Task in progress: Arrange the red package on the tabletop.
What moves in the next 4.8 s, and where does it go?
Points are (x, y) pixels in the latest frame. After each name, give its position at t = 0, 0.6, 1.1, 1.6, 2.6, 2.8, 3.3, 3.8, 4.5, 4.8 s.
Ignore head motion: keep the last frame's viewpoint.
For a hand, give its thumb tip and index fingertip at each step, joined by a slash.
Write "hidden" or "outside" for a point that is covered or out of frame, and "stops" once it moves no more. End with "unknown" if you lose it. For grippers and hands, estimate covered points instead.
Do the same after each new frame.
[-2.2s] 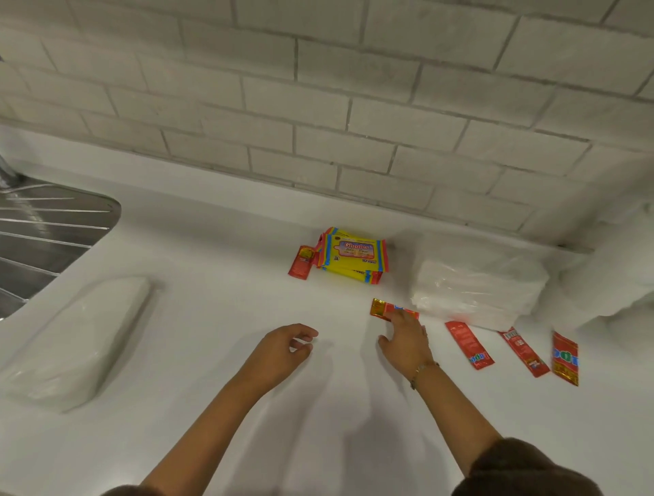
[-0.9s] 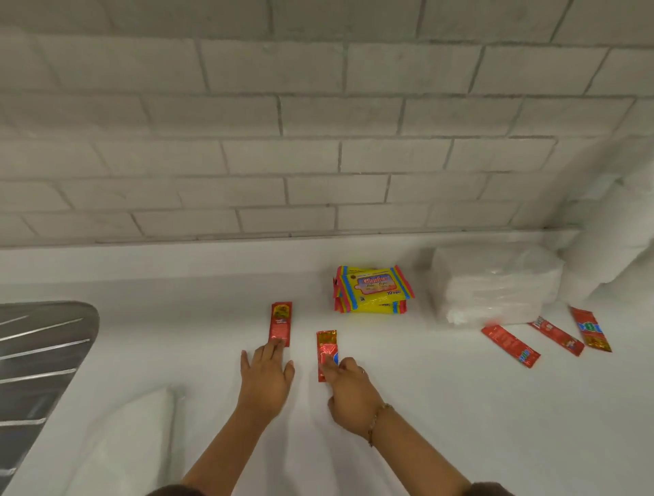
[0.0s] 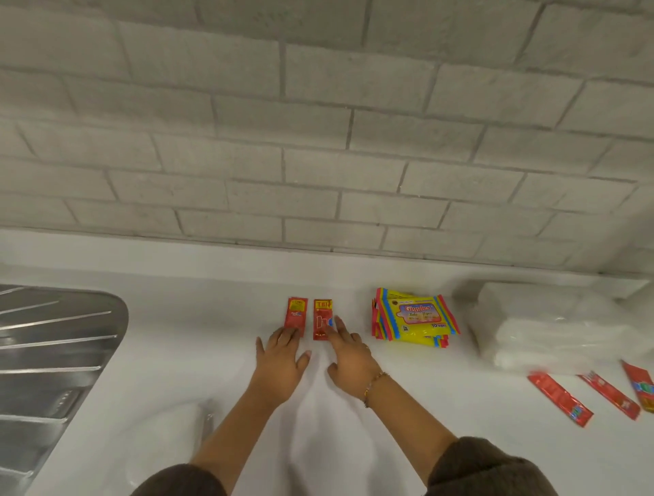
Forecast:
red sachet with small blue logo: (560, 398) (560, 398) (559, 400) (479, 441) (235, 310) (238, 317) (235, 312) (236, 318) stops
red sachet with white label: (610, 394) (610, 394) (607, 392) (547, 449) (333, 337) (284, 309) (269, 319) stops
red sachet with green-blue logo and gold end: (641, 386) (641, 386) (641, 386) (641, 386) (641, 386) (641, 386) (641, 386) (641, 386) (641, 395) (589, 424)
left hand: (307, 348)/(298, 326) (489, 418)/(492, 397) (578, 440)/(577, 407) (497, 478)/(495, 451) (225, 324)/(230, 325) (226, 335)/(232, 339) (244, 329)/(249, 322) (443, 384)/(451, 378) (552, 415)/(560, 411) (513, 416)/(525, 411)
right hand: (334, 362)/(325, 322) (566, 434)/(562, 407) (620, 417)/(613, 389) (562, 485)/(547, 460) (329, 336)/(329, 346) (289, 308)/(287, 311) (290, 329)/(294, 325) (506, 397)/(495, 389) outside/(653, 416) (604, 454)/(597, 452)

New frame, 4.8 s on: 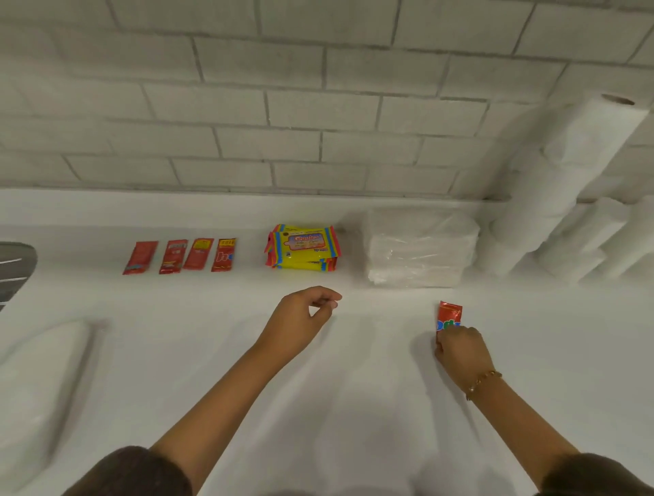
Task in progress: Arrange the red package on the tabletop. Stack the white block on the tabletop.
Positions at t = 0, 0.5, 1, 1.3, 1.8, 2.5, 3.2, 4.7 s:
red sachet with green-blue logo and gold end: (449, 323) (247, 324) (109, 231) (108, 256) (105, 258) (105, 258) (105, 258) hidden
white plastic-wrapped tissue pack: (39, 394) (39, 394) (39, 394) (39, 394) (40, 408) (162, 371) (464, 450) (421, 217)
left hand: (332, 302)/(343, 298) (114, 308)/(125, 301) outside/(6, 330) outside (54, 361)/(64, 321) (160, 333)/(162, 289) (471, 426)/(433, 344) (411, 206)/(399, 188)
right hand: (446, 342)/(445, 343) (248, 310)/(256, 310) (90, 223)/(101, 225) (96, 274)/(102, 276) (97, 290)/(98, 288) (258, 322)/(256, 318) outside (542, 302)/(534, 302)

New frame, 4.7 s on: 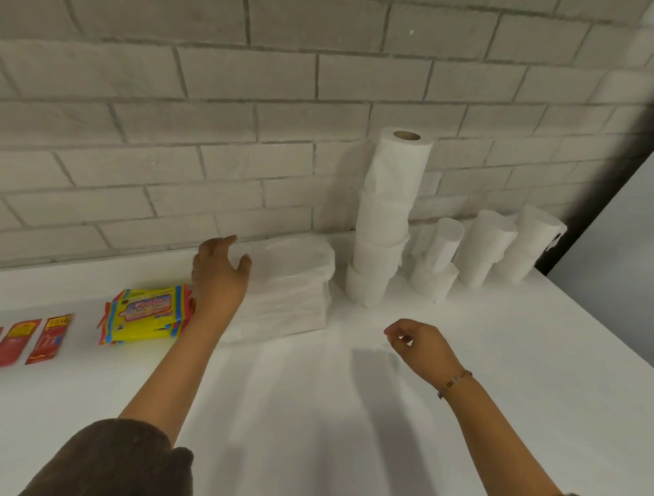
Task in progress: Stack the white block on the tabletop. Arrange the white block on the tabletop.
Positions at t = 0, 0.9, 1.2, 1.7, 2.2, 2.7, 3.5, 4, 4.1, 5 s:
white plastic-wrapped tissue pack: (278, 260) (257, 272) stops
short stack of flattened paper rolls: (437, 260) (437, 260) (437, 260) (437, 256) (465, 246) (470, 244) (482, 242) (475, 243) stops
short stack of flattened paper rolls with loose flap: (529, 244) (529, 244) (529, 244) (528, 242) (508, 241) (516, 236) (505, 240) (506, 241) (510, 239) (514, 241)
left hand: (244, 255)/(232, 237) (476, 305)/(463, 282) (476, 283)/(419, 269) (466, 268)/(420, 248) (489, 260)/(455, 234) (500, 258)/(468, 239) (501, 255)/(463, 236) (491, 256)/(459, 240) (491, 262)/(455, 242) (397, 314)/(390, 294)
right hand: (390, 335)/(384, 336) (535, 313)/(527, 314) (551, 297)/(547, 291) (529, 262)/(532, 242) (501, 267)/(502, 244) (501, 260)/(507, 245) (498, 251)/(494, 239) (496, 253)/(496, 237) (498, 255)/(497, 237) (436, 305)/(441, 288)

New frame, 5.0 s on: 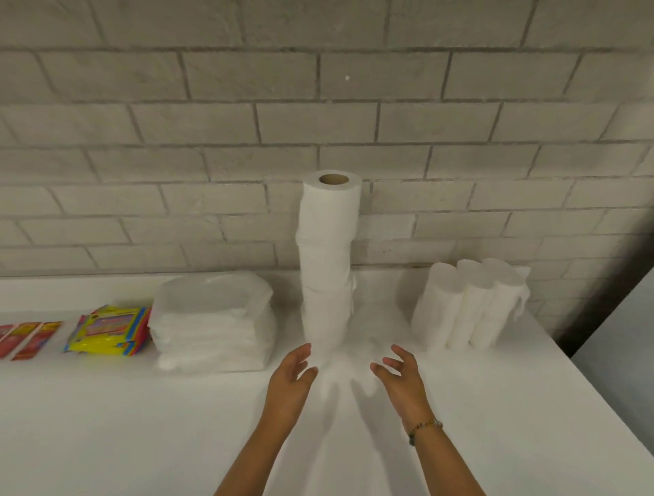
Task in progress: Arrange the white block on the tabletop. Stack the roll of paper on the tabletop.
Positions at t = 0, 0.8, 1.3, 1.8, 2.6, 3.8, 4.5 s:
tall stack of toilet paper rolls: (327, 261) (326, 251) (333, 249) (345, 260) (341, 255) (344, 264) (369, 271)
left hand: (314, 369)/(312, 344) (308, 322)/(303, 285) (320, 316)/(327, 298) (326, 324)/(329, 292) (329, 206)/(332, 203) (315, 288)/(328, 296) (333, 301)/(333, 308)
right hand: (372, 364)/(388, 345) (316, 325)/(351, 288) (314, 324)/(340, 296) (329, 329)/(356, 286) (336, 221)/(356, 201) (389, 316)/(388, 312) (395, 345)/(392, 337)

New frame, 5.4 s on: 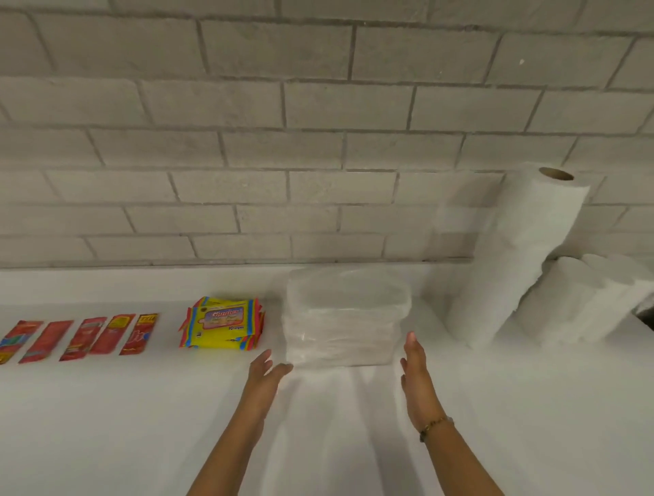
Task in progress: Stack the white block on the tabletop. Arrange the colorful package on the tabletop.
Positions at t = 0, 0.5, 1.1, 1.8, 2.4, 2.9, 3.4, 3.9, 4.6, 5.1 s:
white plastic-wrapped tissue pack: (347, 292) (349, 288) (380, 279) (386, 281) stops
stack of white tissue packs: (342, 340) (346, 336) (373, 328) stops
stack of colorful yellow wipe packs: (222, 323) (222, 323) (222, 323) (222, 323) (222, 323) (223, 319) (224, 322) (228, 323) (237, 321) (247, 320)
left hand: (289, 365)/(273, 350) (291, 303)/(302, 306) (312, 299)/(317, 306) (181, 394)/(186, 381) (193, 360)/(186, 331) (206, 349)/(212, 328) (204, 354)/(191, 339) (210, 349)/(208, 330) (220, 346)/(218, 329) (180, 369)/(172, 342)
right hand: (410, 333)/(408, 329) (408, 306)/(401, 304) (446, 293)/(428, 301) (265, 392)/(277, 383) (214, 361)/(264, 337) (222, 349)/(243, 333) (232, 353)/(260, 333) (242, 350)/(255, 330) (244, 347)/(263, 330) (251, 366)/(281, 350)

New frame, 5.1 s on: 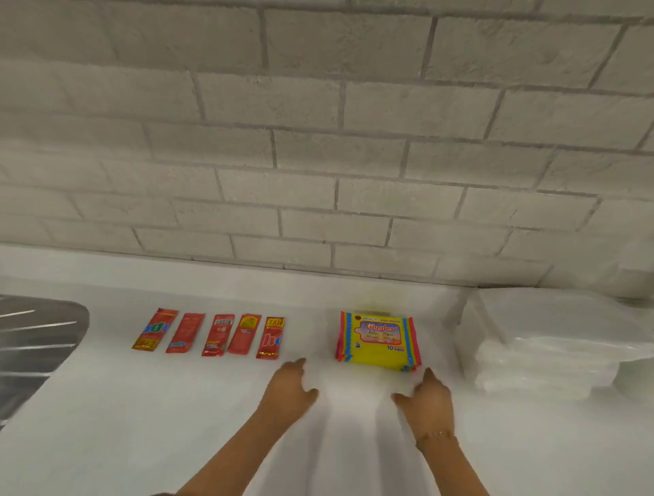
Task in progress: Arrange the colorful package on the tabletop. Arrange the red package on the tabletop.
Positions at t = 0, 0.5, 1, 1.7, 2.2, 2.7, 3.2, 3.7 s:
red sachet with gold end: (271, 337) (271, 337) (271, 337) (276, 339) (295, 339) (296, 338) (288, 337) (288, 337)
red sachet with yellow patch: (244, 333) (244, 333) (244, 333) (256, 336) (275, 335) (277, 333) (268, 331) (268, 331)
red sachet with small blue logo: (186, 332) (186, 332) (186, 332) (186, 333) (236, 332) (243, 332) (236, 333) (236, 333)
red sachet with white label: (218, 334) (218, 334) (218, 334) (216, 335) (255, 335) (260, 334) (253, 334) (253, 334)
red sachet with green-blue logo and gold end: (155, 329) (155, 329) (155, 329) (155, 329) (155, 329) (155, 329) (155, 329) (189, 329)
left hand: (318, 388)/(302, 355) (170, 447)/(177, 417) (159, 401)/(167, 367) (206, 363)/(209, 336) (247, 366)/(253, 340) (253, 363)/(260, 337) (183, 338)/(187, 315) (180, 345)/(190, 330)
right hand: (390, 396)/(417, 381) (255, 447)/(274, 416) (219, 398)/(222, 357) (228, 368)/(252, 336) (250, 367)/(273, 337) (254, 364)/(275, 337) (248, 352)/(263, 325) (233, 353)/(249, 328)

